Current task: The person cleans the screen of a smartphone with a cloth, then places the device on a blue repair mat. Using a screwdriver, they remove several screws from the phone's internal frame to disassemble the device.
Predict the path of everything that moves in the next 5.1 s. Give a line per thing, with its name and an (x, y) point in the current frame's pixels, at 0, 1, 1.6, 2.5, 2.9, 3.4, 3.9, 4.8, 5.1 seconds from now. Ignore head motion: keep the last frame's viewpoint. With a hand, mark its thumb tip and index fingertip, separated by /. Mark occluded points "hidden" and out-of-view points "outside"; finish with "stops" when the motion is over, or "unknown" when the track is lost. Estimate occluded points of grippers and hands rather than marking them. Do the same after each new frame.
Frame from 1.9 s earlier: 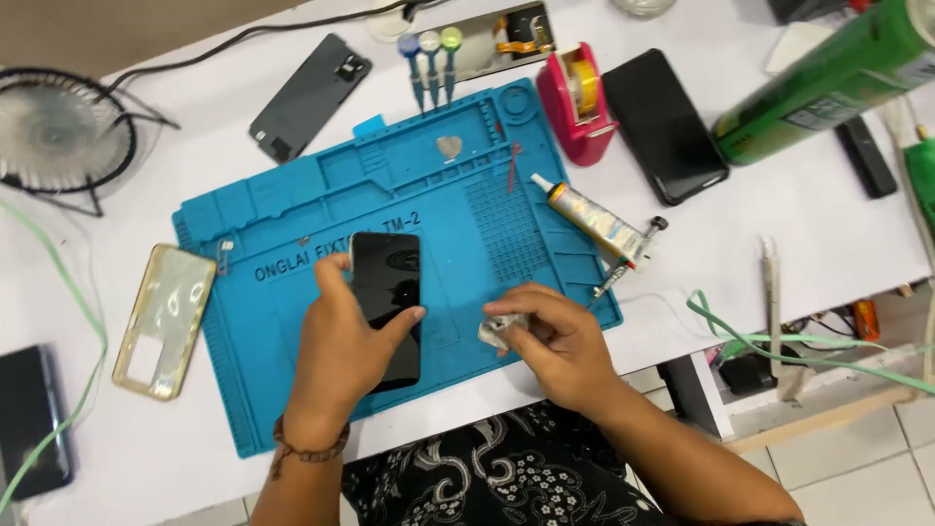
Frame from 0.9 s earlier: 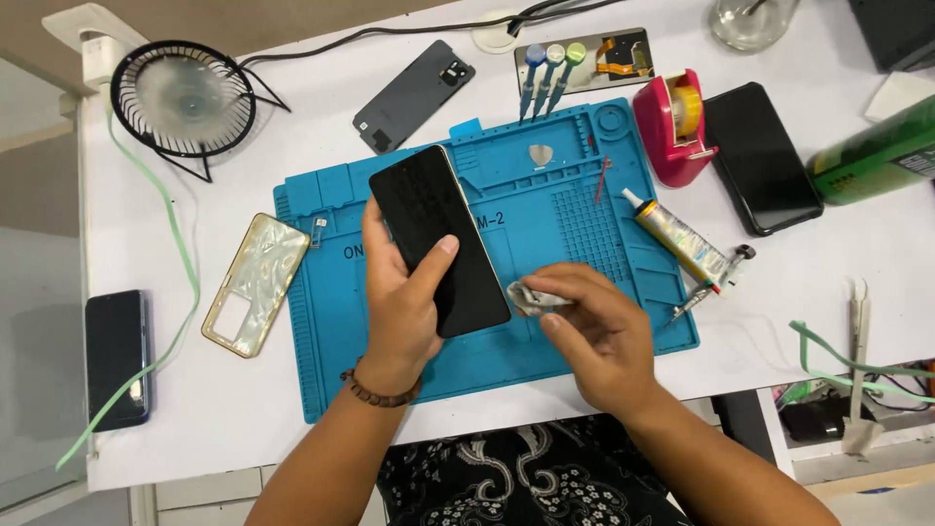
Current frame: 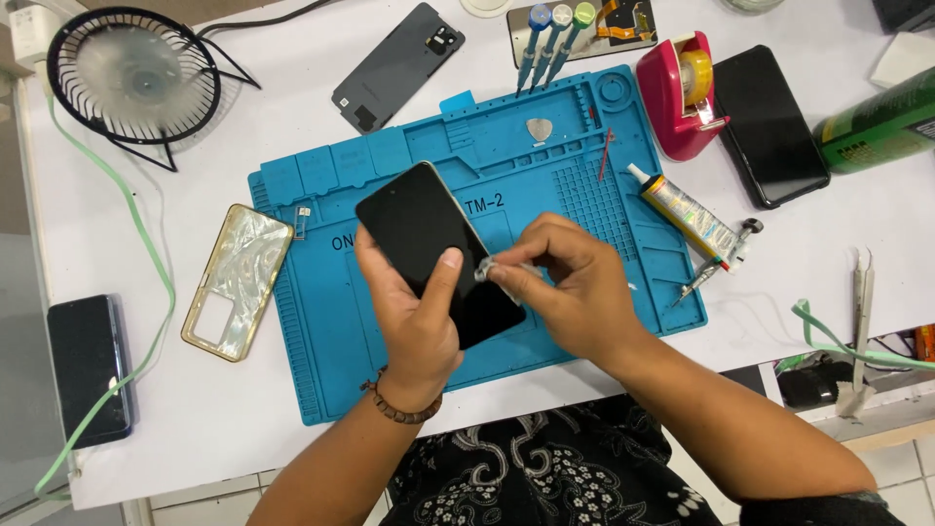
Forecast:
black smartphone with open back: (440, 256) (456, 264) (463, 271) (485, 285) (495, 292) (530, 313) (523, 309) (530, 325) (538, 291)
small crumpled gray-white cloth: (488, 270) (497, 271) (499, 267) (507, 227) (522, 204) (533, 233) (540, 235) (545, 235) (605, 205)
left hand: (452, 254)/(373, 200) (464, 264)/(386, 208) (465, 268)/(390, 211) (485, 292)/(432, 223) (514, 294)/(463, 220) (541, 319)/(520, 233) (536, 312)/(518, 232) (527, 332)/(530, 243) (444, 252)/(501, 222)
right hand: (493, 270)/(497, 261) (500, 272)/(506, 265) (500, 267)/(508, 259) (511, 226)/(526, 220) (525, 208)/(541, 207) (531, 229)/(540, 228) (542, 243)/(549, 233) (533, 243)/(537, 239) (600, 208)/(603, 202)

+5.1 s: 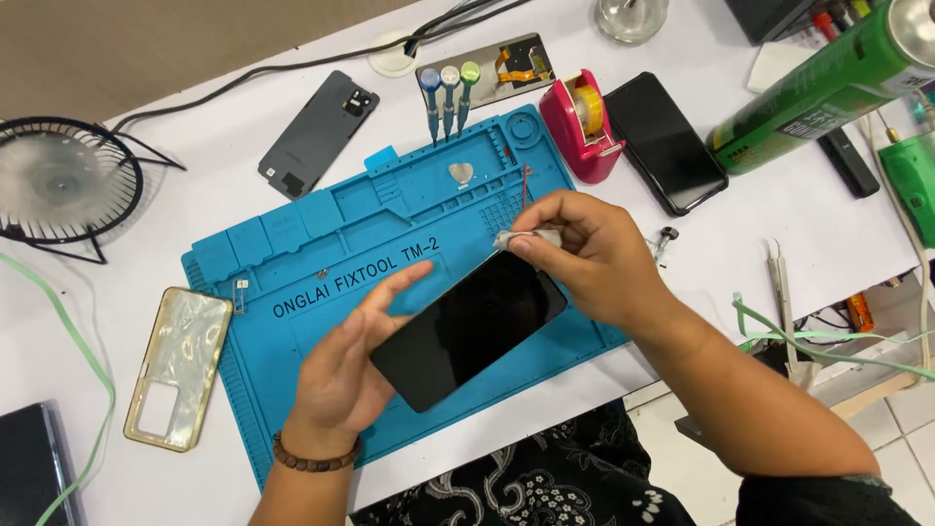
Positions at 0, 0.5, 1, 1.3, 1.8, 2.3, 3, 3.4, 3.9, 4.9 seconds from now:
black smartphone with open back: (469, 329) (345, 308) (330, 321) (352, 319) (382, 329) (363, 321) (378, 328) (395, 336) (392, 337) (442, 367)
small crumpled gray-white cloth: (517, 238) (447, 321) (403, 340) (409, 336) (406, 319) (418, 346) (410, 327) (409, 316) (429, 338) (409, 292)
left hand: (366, 308)/(430, 266) (315, 301)/(295, 254) (300, 290)/(292, 275) (325, 297)/(305, 270) (359, 303)/(345, 274) (336, 294)/(329, 265) (354, 295)/(344, 270) (371, 303)/(358, 276) (377, 308)/(371, 286) (440, 325)/(439, 290)
right hand: (513, 241)/(515, 235) (447, 325)/(451, 314) (416, 336)/(404, 344) (421, 333)/(411, 338) (414, 317)/(410, 321) (425, 345)/(424, 352) (422, 327)/(416, 330) (410, 313)/(412, 320) (436, 337)/(430, 341) (417, 293)/(412, 290)

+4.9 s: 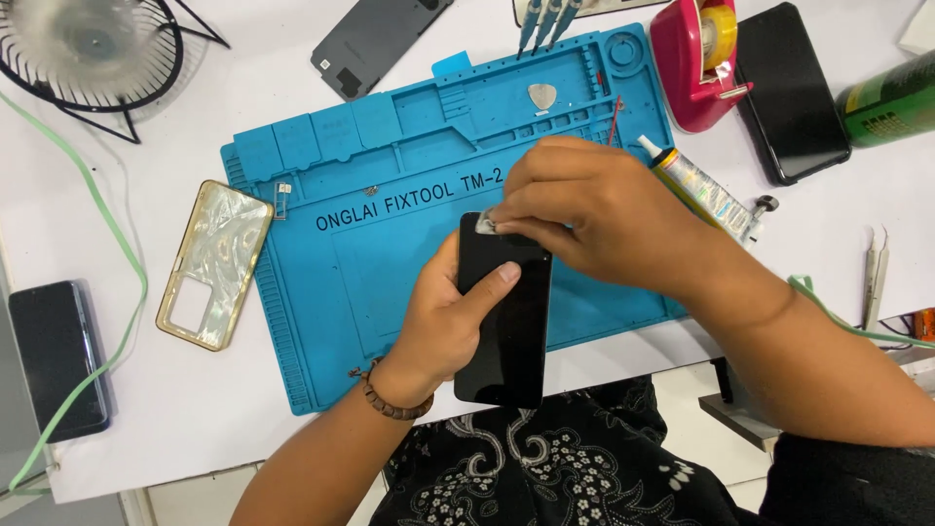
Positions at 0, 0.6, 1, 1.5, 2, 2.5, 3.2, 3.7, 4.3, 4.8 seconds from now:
black smartphone with open back: (504, 310) (516, 317) (518, 324) (501, 308) (492, 297) (460, 276) (426, 252) (412, 243) stops
small crumpled gray-white cloth: (489, 222) (507, 232) (496, 232) (535, 223) (534, 223) (512, 306) (499, 341) (602, 377) hidden hidden
wooden desk drawer with tools: (884, 343) (884, 343) (884, 343) (884, 343) (884, 343) (884, 343) (884, 343) (884, 343) (884, 343) (811, 386)
left hand: (511, 264)/(510, 226) (530, 281)/(531, 246) (534, 281)/(529, 230) (512, 270)/(512, 232) (496, 258)/(491, 220) (447, 233)/(444, 195) (414, 209)/(405, 180) (385, 203)/(360, 181) (391, 220)/(389, 180) (379, 225)/(385, 176)
right hand: (498, 225)/(493, 220) (520, 235)/(512, 228) (504, 234)/(495, 228) (545, 227)/(543, 221) (549, 223)/(541, 219) (523, 308)/(509, 313) (515, 342)/(500, 351) (604, 355)/(596, 336) (816, 382)/(822, 395) (751, 432)/(756, 408)

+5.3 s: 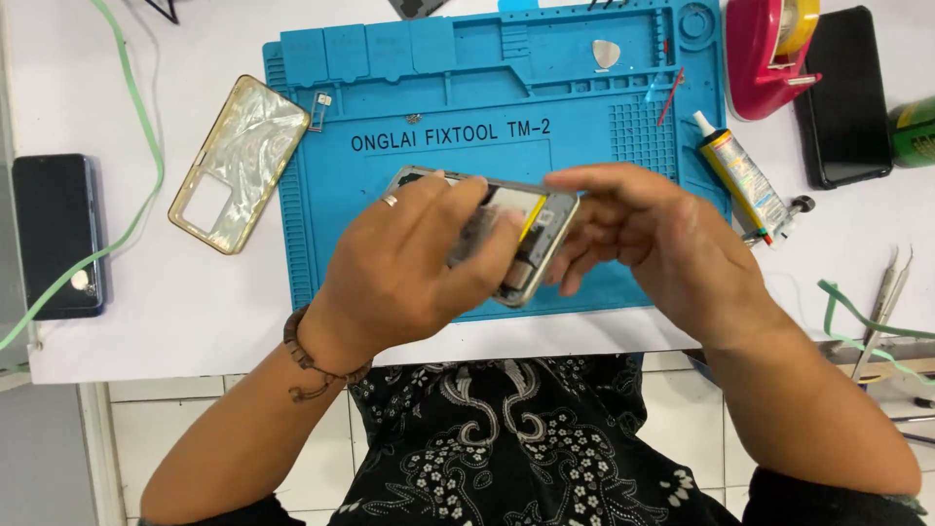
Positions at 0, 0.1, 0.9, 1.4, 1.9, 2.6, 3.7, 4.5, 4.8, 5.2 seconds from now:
silver precision screwdriver: (779, 224) (779, 224) (779, 224) (779, 224) (779, 224) (776, 248) (497, 91) (472, 101) (506, 99) (509, 95)
left hand: (496, 230)/(510, 223) (486, 244)/(505, 237) (481, 284)/(455, 188) (470, 281)/(451, 192) (437, 269)/(416, 206) (367, 243)/(365, 239) (326, 110)/(331, 98) (394, 141)/(397, 120) (403, 145)/(404, 124) (396, 135)/(401, 110)
right hand: (681, 206)/(547, 186) (567, 240)/(518, 203) (501, 300)/(495, 194) (497, 275)/(498, 195) (598, 208)/(604, 191) (773, 256)/(783, 235) (484, 90)/(506, 64) (457, 106)/(480, 72) (496, 98)/(526, 65) (496, 94)/(523, 69)

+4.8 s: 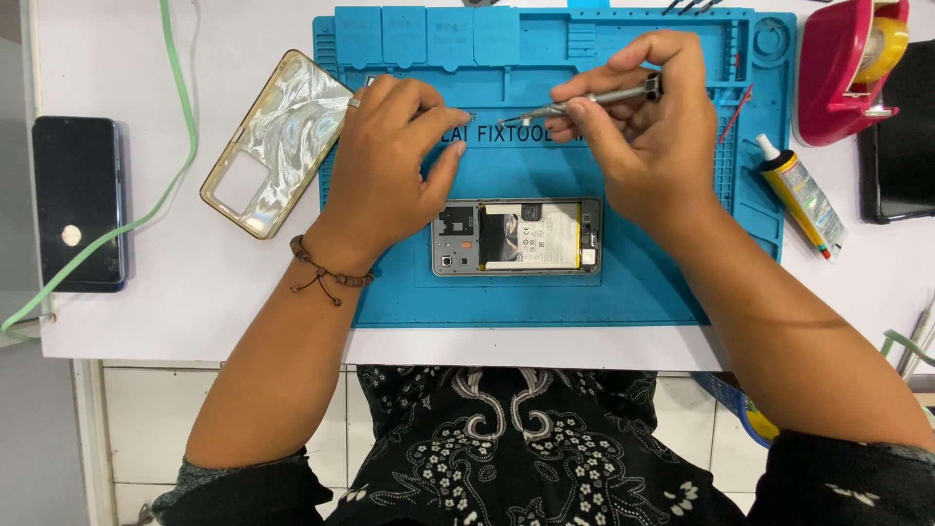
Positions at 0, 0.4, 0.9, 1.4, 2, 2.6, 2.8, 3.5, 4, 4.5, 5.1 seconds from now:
silver precision screwdriver: (584, 104) (588, 100) (532, 94) (599, 143) (644, 142) (717, 126) (724, 125) (728, 147) (712, 157) (694, 167) (640, 181)
tiny screw: hidden hidden hidden hidden hidden hidden hidden (569, 169) (564, 179) (582, 187) hidden
left hand: (461, 141)/(464, 119) (455, 130)/(462, 104) (431, 125)/(445, 110) (516, 176)/(519, 149) (499, 149)/(502, 150) (520, 132)/(508, 150) (513, 124)/(504, 164) (558, 177)/(546, 98) (557, 173)/(538, 133) (578, 184)/(560, 163) (576, 230)/(612, 160)
right hand: (573, 101)/(615, 72) (573, 98)/(610, 75) (519, 93)/(547, 69) (586, 140)/(621, 121) (625, 134)/(672, 118) (692, 106)/(754, 86) (698, 103)/(762, 82) (686, 154)/(784, 117) (669, 161)/(763, 134) (645, 162)/(731, 148) (624, 192)/(649, 166)

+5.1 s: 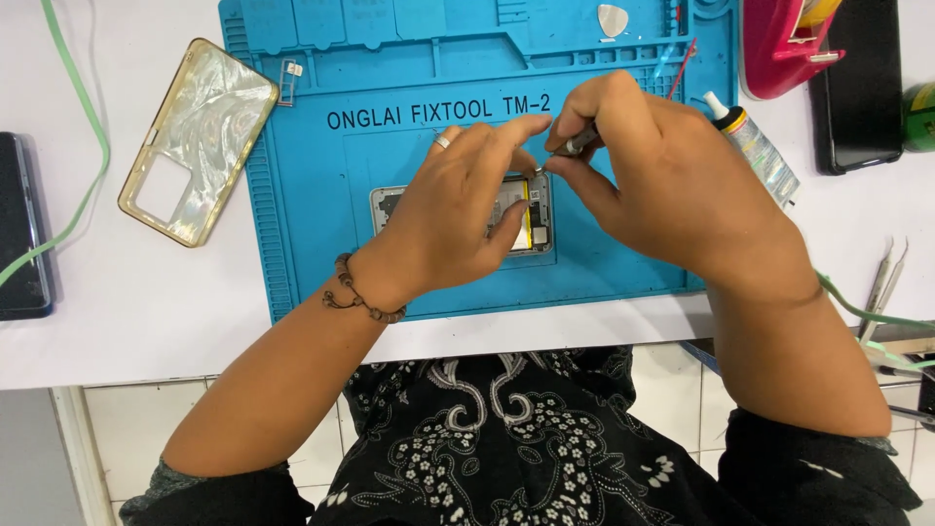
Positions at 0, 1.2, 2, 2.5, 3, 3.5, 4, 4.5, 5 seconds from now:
silver precision screwdriver: (573, 146) (554, 163) (562, 158) (574, 157) (563, 156) (647, 106) (602, 142) (583, 160) (578, 165)
left hand: (520, 205)/(544, 127) (449, 128)/(448, 121) (463, 122)/(449, 133) (460, 122)/(455, 127) (479, 133)/(479, 104) (476, 151)/(465, 108) (474, 140)/(463, 99) (538, 222)/(564, 128) (537, 224)/(558, 130)
right hand: (562, 160)/(581, 128) (541, 160)/(557, 136) (562, 156)/(561, 147) (525, 149)/(577, 137) (538, 160)/(562, 130) (621, 106)/(711, 73) (576, 163)/(652, 155) (564, 163)/(589, 149) (557, 166)/(595, 155)

